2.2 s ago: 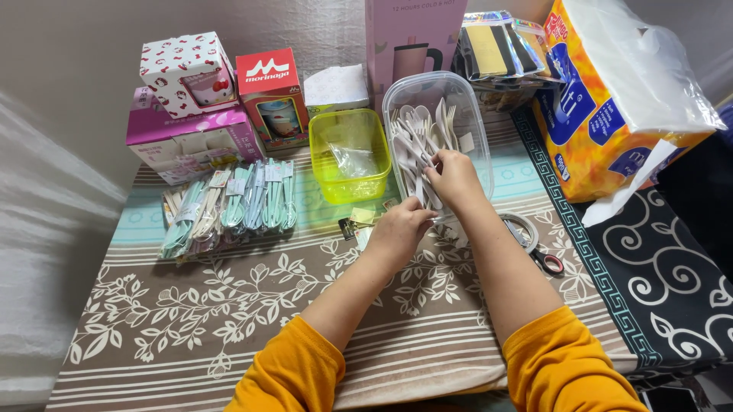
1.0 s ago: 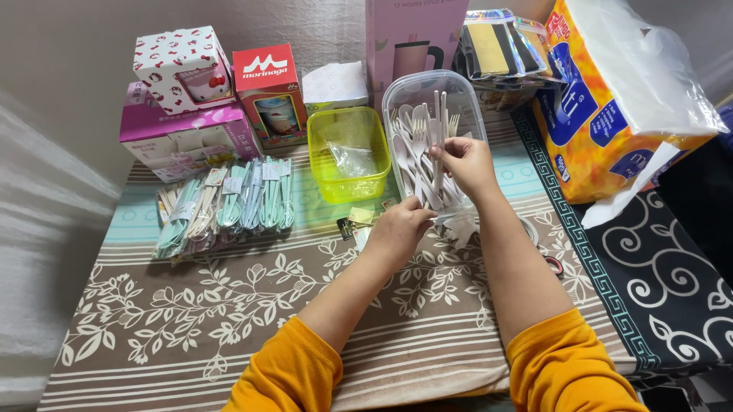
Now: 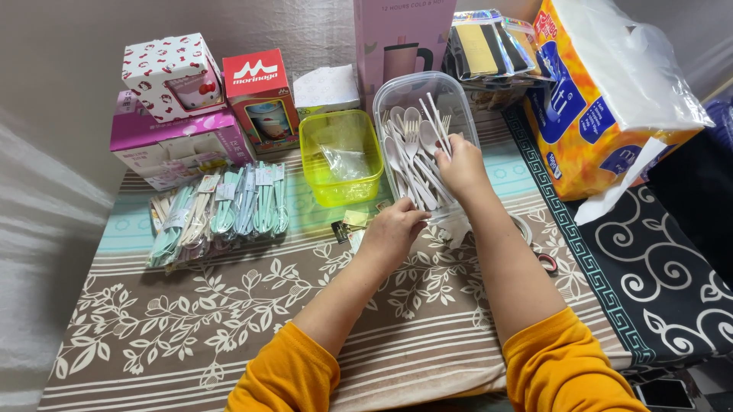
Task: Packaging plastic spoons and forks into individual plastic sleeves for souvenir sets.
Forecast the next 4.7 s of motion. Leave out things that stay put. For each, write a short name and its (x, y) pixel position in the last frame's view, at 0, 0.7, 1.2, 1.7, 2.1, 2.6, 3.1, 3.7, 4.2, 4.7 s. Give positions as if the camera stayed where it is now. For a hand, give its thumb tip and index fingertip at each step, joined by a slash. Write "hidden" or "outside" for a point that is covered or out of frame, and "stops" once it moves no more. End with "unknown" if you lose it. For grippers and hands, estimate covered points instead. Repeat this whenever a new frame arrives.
pair of pale pink chopsticks: (441, 135) (434, 141) (436, 146) (442, 132) (446, 120) (396, 156) (391, 158) (382, 170) (411, 142) (400, 155)
pale pink plastic spoon: hidden (435, 134) (441, 136) (445, 127) (449, 118) (399, 148) (389, 156) (381, 164) (375, 169) (383, 168)
pale pink plastic fork: hidden hidden hidden hidden (423, 134) (386, 174) (384, 178) (378, 183) stops
left hand: (425, 223)/(427, 220) (426, 225)/(428, 221) (426, 226)/(429, 221) (424, 220)/(427, 216) (415, 202)/(414, 180) (401, 188)/(396, 161) (407, 200)/(391, 160) (394, 182)/(389, 164) (384, 177)/(385, 161) (388, 179)/(388, 160)
right hand: (441, 152)/(442, 146) (431, 153)/(435, 151) (437, 161)/(440, 158) (436, 142)/(441, 143) (425, 133)/(427, 139) (395, 175)/(391, 172) (394, 177)/(394, 175) (389, 174)/(386, 185) (408, 153)/(396, 157) (390, 160)/(383, 170)

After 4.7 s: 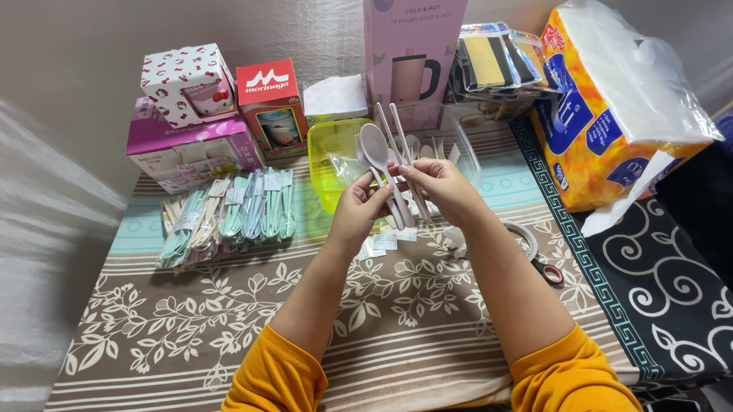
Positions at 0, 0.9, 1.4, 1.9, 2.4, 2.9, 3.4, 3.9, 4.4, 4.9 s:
pair of pale pink chopsticks: (405, 162) (399, 171) (398, 175) (399, 176) (402, 179) (405, 188) (424, 240) (429, 260) (430, 269) (444, 286)
pale pink plastic spoon: (388, 175) (391, 179) (392, 180) (394, 182) (397, 185) (401, 193) (417, 242) (422, 259) (421, 273) (423, 279)
pale pink plastic fork: (381, 187) (382, 184) (383, 185) (386, 186) (387, 190) (391, 198) (409, 246) (414, 261) (414, 271) (414, 281)
left hand: (393, 186)/(394, 168) (397, 193)/(394, 174) (397, 198)/(395, 177) (401, 199)/(397, 177) (408, 201)/(402, 183) (411, 209)/(405, 189) (422, 255)/(420, 223) (422, 260)/(421, 245) (433, 248)/(425, 239) (424, 248)/(421, 235)
right hand: (396, 167)/(388, 177) (396, 183)/(396, 188) (391, 186)/(400, 179) (394, 183)/(400, 180) (398, 185)/(401, 182) (410, 181)/(412, 172) (420, 206)/(419, 199) (418, 221)/(418, 221) (417, 231)/(417, 224) (424, 221)/(423, 219)

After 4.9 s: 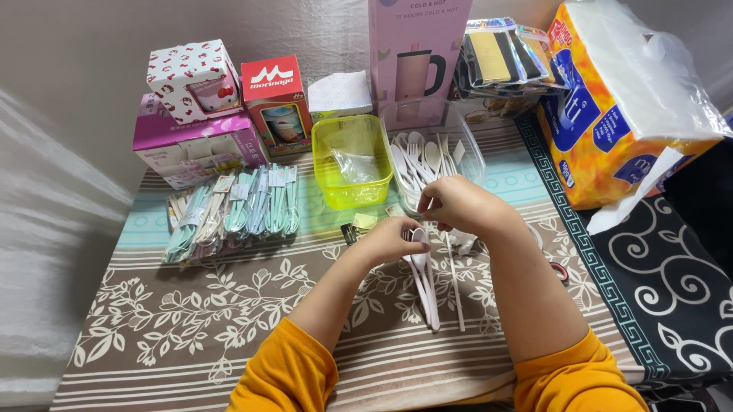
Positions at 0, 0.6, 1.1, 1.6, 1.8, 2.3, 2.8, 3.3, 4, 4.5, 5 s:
pale pink plastic fork: (417, 278) (397, 290) stops
clear plastic sleeve: hidden hidden hidden hidden hidden hidden (359, 166) (360, 164) (392, 140) (375, 164) (380, 177)
left hand: (427, 245)/(424, 232) (371, 192)/(366, 188) (367, 204)/(367, 204) (366, 202)/(368, 203) (370, 206)/(370, 206) (365, 212)/(369, 199) (366, 196)/(363, 185) (352, 177)/(344, 134) (370, 187)/(363, 163) (360, 173)/(347, 144) (367, 180)/(363, 167)
right hand: (427, 217)/(426, 216) (430, 202)/(428, 192) (417, 205)/(415, 197) (418, 203)/(418, 200) (416, 196)/(416, 192) (390, 215)/(384, 212) (391, 220)/(388, 223) (378, 190)/(373, 171) (410, 167)/(414, 139) (398, 190)/(397, 157) (401, 188)/(399, 155)

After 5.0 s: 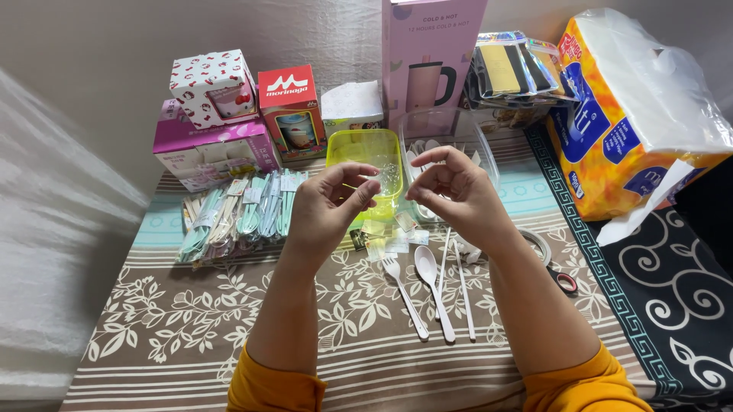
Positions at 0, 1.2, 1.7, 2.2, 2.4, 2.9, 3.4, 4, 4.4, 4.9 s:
clear plastic sleeve: (392, 183) (408, 201) (445, 208) (390, 219) (387, 220) (389, 220) (395, 211) (389, 218) (389, 216) (388, 223)
left hand: (380, 186)/(376, 174) (391, 226)/(397, 214) (317, 165)/(297, 140) (392, 201)/(391, 187) (374, 194)/(374, 190) (379, 189)/(381, 185) (383, 188)/(385, 179) (367, 180)/(362, 166) (382, 192)/(377, 178) (364, 179)/(364, 172)
right hand: (412, 194)/(411, 163) (422, 180)/(421, 175) (449, 202)/(447, 198) (391, 225)/(395, 224) (399, 224)/(404, 225) (403, 230)/(401, 230) (403, 205)/(404, 203) (400, 225)/(404, 226) (398, 220)/(400, 220) (399, 234)/(401, 234)

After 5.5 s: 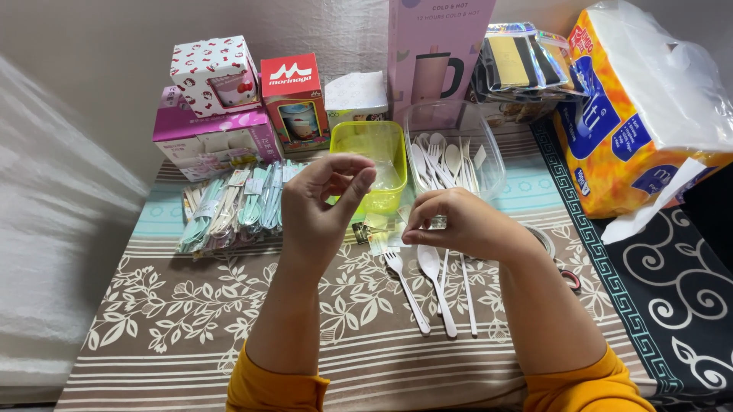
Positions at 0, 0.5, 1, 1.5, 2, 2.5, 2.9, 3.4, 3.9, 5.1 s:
clear plastic sleeve: (392, 223) (392, 224) (391, 221) (396, 231) (478, 148) (408, 218) (399, 227) (407, 217) (406, 218) (357, 302)
left hand: (372, 172)/(370, 164) (387, 182)/(387, 173) (390, 189)/(388, 177) (341, 166)/(336, 157) (341, 200)/(324, 153) (407, 203)/(408, 196) (382, 191)/(378, 172) (397, 205)/(398, 195) (400, 207)/(403, 200) (331, 252)/(326, 247)
right hand: (406, 241)/(410, 240) (399, 240)/(401, 239) (393, 229)/(400, 229) (406, 243)/(408, 243) (471, 151)/(472, 154) (412, 214)/(422, 214) (405, 237)/(414, 239) (414, 209)/(418, 210) (416, 209)/(415, 206) (434, 276)/(435, 272)

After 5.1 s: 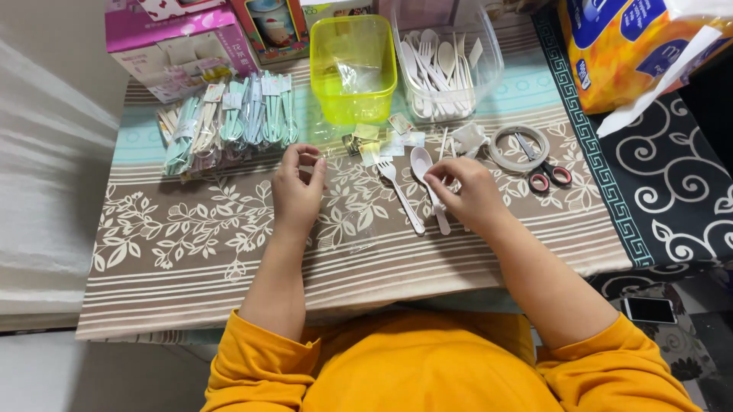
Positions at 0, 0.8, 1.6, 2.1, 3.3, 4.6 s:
pale pink plastic spoon: (431, 189) (431, 189) (431, 189) (432, 206) (394, 177) (390, 178)
crumpled white tissue: (470, 140) (458, 135) (460, 138) (415, 174) (418, 140) (396, 140)
left hand: (321, 160)/(316, 155) (333, 170)/(332, 166) (333, 169)/(333, 164) (342, 171)/(342, 165) (392, 185)/(404, 169) (391, 190)/(398, 173)
right hand: (427, 178)/(428, 175) (466, 150)/(476, 128) (468, 148)/(467, 141) (425, 189)/(428, 180) (424, 142)/(419, 121) (404, 148)/(415, 140)

